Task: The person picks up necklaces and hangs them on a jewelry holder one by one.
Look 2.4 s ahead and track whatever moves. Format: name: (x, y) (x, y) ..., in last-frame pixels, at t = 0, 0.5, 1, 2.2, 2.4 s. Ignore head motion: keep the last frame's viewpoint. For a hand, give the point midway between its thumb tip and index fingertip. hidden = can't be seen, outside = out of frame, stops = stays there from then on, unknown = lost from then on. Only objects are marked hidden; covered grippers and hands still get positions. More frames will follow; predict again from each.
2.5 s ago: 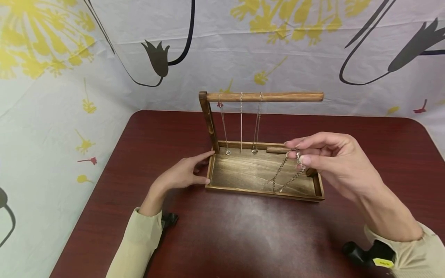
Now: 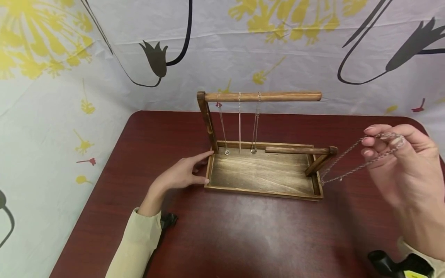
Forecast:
silver chain-link necklace: (358, 160) (374, 160) (365, 151) (352, 133) (345, 126)
right hand: (388, 139) (427, 134) (413, 125) (372, 94) (367, 89)

